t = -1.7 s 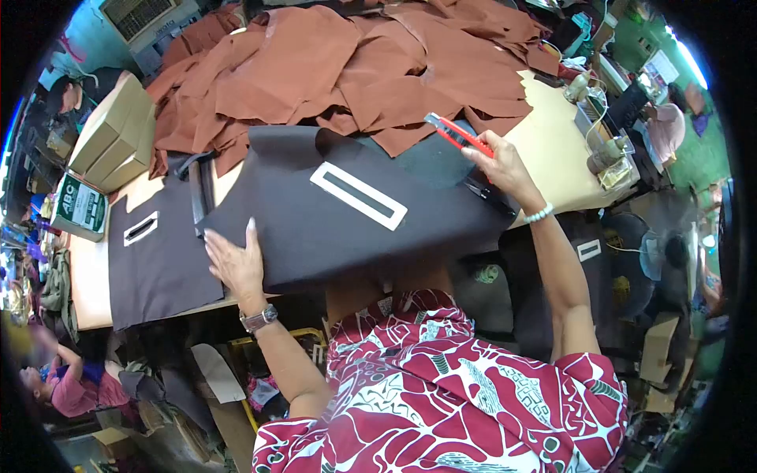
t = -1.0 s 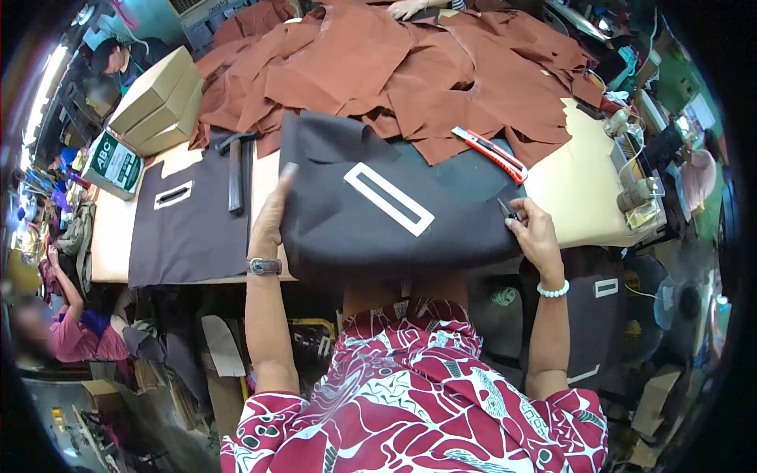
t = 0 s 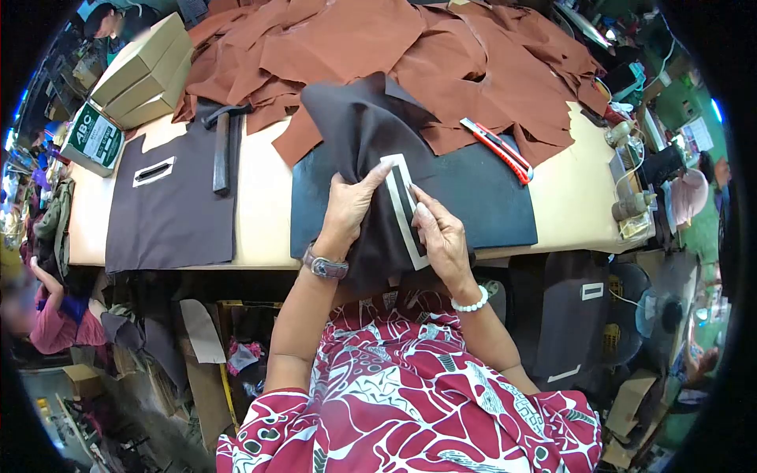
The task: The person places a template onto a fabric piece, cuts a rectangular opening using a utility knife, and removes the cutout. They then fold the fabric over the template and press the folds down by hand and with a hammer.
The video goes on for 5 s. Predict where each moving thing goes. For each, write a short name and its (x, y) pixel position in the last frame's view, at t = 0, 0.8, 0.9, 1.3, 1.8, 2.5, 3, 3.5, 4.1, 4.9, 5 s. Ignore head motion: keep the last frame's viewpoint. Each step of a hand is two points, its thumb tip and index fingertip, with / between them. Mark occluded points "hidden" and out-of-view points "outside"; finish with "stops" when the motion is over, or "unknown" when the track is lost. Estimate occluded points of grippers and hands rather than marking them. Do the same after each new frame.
black thread snips: (418, 203) (422, 195) (421, 197) (418, 199) (413, 220) (426, 202) (444, 215) (436, 200) (461, 208) (455, 167) (456, 161)
dark fabric panel with white rectangular template: (393, 210) (402, 215) (400, 217) (397, 220) (399, 210) (410, 211) (411, 218) (392, 238) (367, 206) (340, 252) (293, 206)
left hand: (385, 161)/(377, 158) (398, 174)/(389, 161) (398, 175)/(389, 161) (394, 178)/(386, 163) (386, 172)/(383, 167) (405, 180)/(398, 171) (411, 174)/(407, 162) (401, 202)/(396, 185) (319, 163)/(309, 150) (356, 224)/(351, 202) (269, 137)/(265, 136)
right hand: (420, 209)/(412, 191) (428, 188)/(429, 186) (427, 187)/(428, 186) (422, 190)/(425, 186) (425, 208)/(418, 213) (434, 202)/(437, 203) (436, 214)/(435, 182) (419, 195)/(423, 184) (448, 220)/(447, 218) (435, 182)/(442, 154) (470, 128)/(463, 118)

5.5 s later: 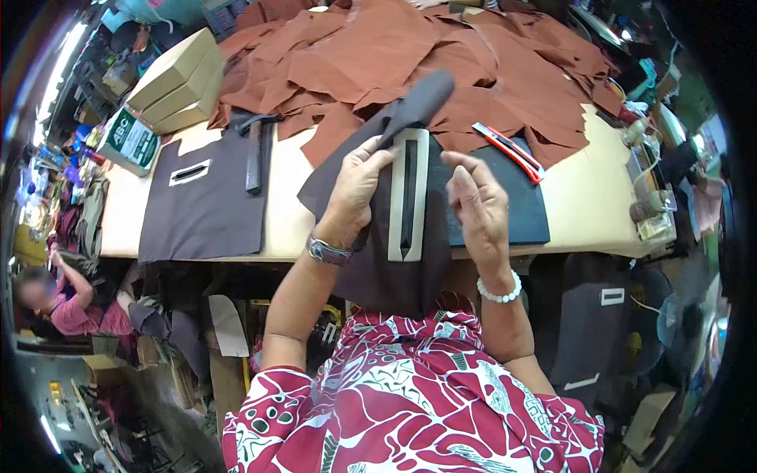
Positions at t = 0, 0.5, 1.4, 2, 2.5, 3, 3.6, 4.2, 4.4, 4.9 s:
black thread snips: (463, 138) (468, 128) (391, 55) (420, 198) (412, 192) (407, 190) (426, 205) (423, 206) (425, 203) (435, 196)
dark fabric panel with white rectangular template: (396, 203) (388, 224) (406, 211) (394, 195) (388, 204) (387, 203) (391, 182) (390, 184) (392, 180) (401, 172)
left hand: (394, 150)/(403, 139) (387, 183)/(394, 155) (425, 200)/(429, 191) (383, 159)/(384, 151) (384, 171)/(388, 168) (379, 162)/(384, 158) (403, 179)/(407, 177) (398, 179)/(404, 174) (401, 178)/(408, 174) (412, 169)/(415, 164)
right hand: (454, 172)/(444, 161) (453, 141)/(454, 144) (390, 65)/(387, 58) (429, 180)/(424, 185) (417, 175)/(419, 176) (413, 180)/(417, 179) (440, 187)/(437, 188) (434, 197)/(433, 197) (435, 195)/(439, 193) (444, 186)/(448, 187)

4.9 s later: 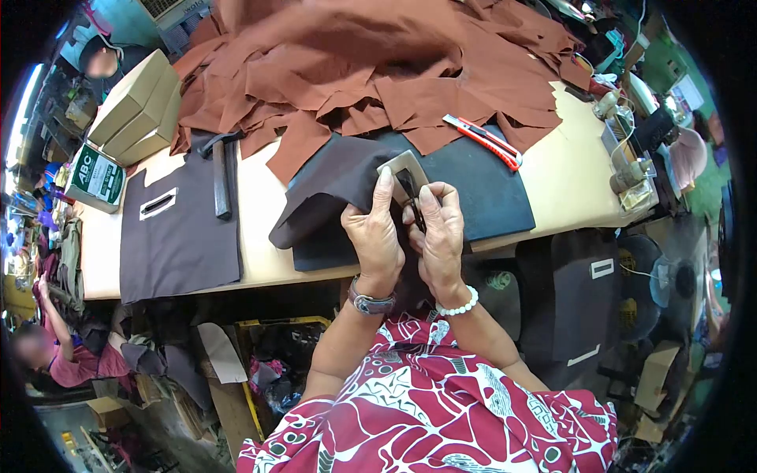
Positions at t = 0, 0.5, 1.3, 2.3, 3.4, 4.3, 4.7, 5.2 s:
black thread snips: (414, 202) (424, 208) (418, 150) (491, 179) stops
dark fabric panel with white rectangular template: (374, 181) (379, 181) (394, 229) (382, 200) (382, 207) (376, 208) (362, 208) (358, 214)
left hand: (386, 177)/(388, 171) (387, 168)/(389, 163) (388, 177)/(394, 172) (345, 178)/(341, 166) (383, 212)/(385, 202) (366, 215)/(359, 207) (344, 218)/(331, 209) (345, 235)/(319, 223)
right hand: (422, 190)/(426, 189) (429, 195)/(433, 189) (392, 157)/(400, 156) (427, 227)/(426, 183) (421, 208)/(405, 188) (387, 203)/(384, 161) (364, 205)/(361, 159) (346, 211)/(342, 139)

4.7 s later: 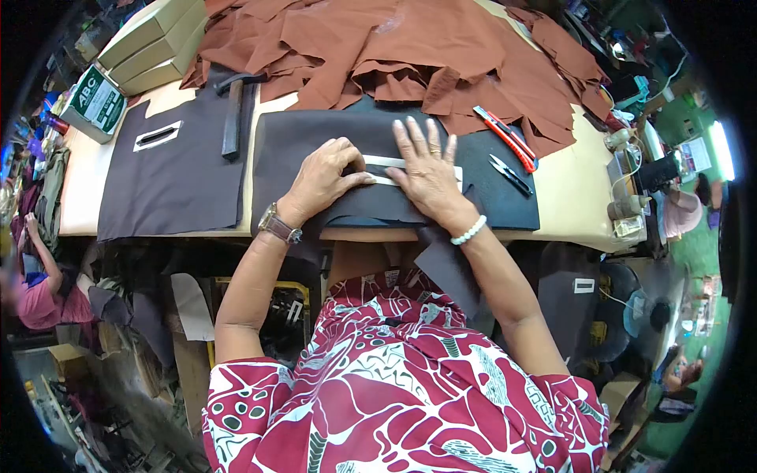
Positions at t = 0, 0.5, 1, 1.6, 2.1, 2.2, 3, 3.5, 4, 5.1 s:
dark fabric panel with white rectangular template: (388, 173) (385, 177) (354, 149) (424, 133) (441, 154) (442, 153) (434, 156) (422, 158) (407, 159) (389, 142)
left hand: (369, 178)/(357, 166) (367, 196)/(343, 178) (387, 166)/(339, 123) (408, 157)/(418, 134) (438, 171)/(423, 164) (436, 172)/(423, 163) (429, 175)/(429, 167) (382, 184)/(380, 177) (371, 187)/(361, 176) (311, 58)/(328, 33)
right hand: (387, 171)/(396, 125) (371, 172)/(382, 101) (294, 51)/(289, 47) (532, 137)/(558, 132) (458, 166)/(456, 153) (458, 173)/(455, 156) (462, 165)/(463, 152) (439, 167)/(447, 132) (420, 168)/(429, 131) (325, 65)/(309, 53)

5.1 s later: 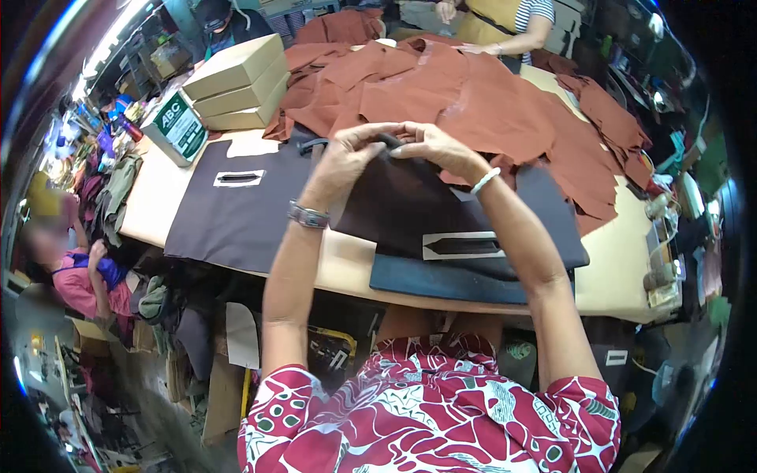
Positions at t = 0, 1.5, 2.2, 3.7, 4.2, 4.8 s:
dark fabric panel with white rectangular template: (444, 225) (256, 109) (268, 205) (268, 213) (257, 210) (248, 210)
hammer: (315, 154) (315, 154) hidden hidden hidden (318, 171)
left hand: (385, 147)/(399, 126) (147, 138)/(154, 134) (174, 233)/(171, 230) (177, 236)/(164, 232) (300, 189)/(291, 172) (300, 201)/(294, 178)
right hand: (395, 153)/(382, 137) (354, 108)/(329, 97) (304, 255)/(275, 239) (297, 269)/(274, 250) (297, 264)/(288, 241) (306, 184)/(326, 151)

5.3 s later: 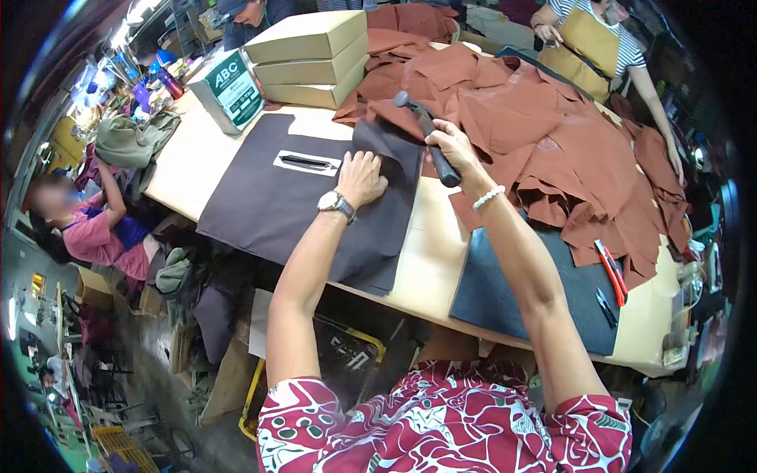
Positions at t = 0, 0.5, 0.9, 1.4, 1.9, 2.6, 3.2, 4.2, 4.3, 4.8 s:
hammer: (431, 136) (396, 184) (392, 167) stops
dark fabric panel with white rectangular template: hidden hidden (598, 425) (598, 425) (598, 425) (628, 430) (556, 264) (495, 253) (502, 261) (520, 284)
left hand: (380, 179)/(377, 162) (377, 190)/(363, 169) (360, 251)/(335, 230) (540, 315)/(552, 280) (554, 312)/(564, 283) (569, 338)/(578, 297) (518, 239)/(523, 216) (509, 273)/(504, 240) (505, 276)/(502, 244) (542, 304)/(539, 266)
right hand: (427, 139)/(431, 123) (389, 177)/(394, 159) (375, 270)/(384, 244) (581, 386)/(585, 382) (588, 384)/(609, 378) (638, 446)/(640, 433) (523, 315)/(539, 279) (534, 329)/(537, 302) (569, 316)/(577, 292) (591, 335)/(607, 319)

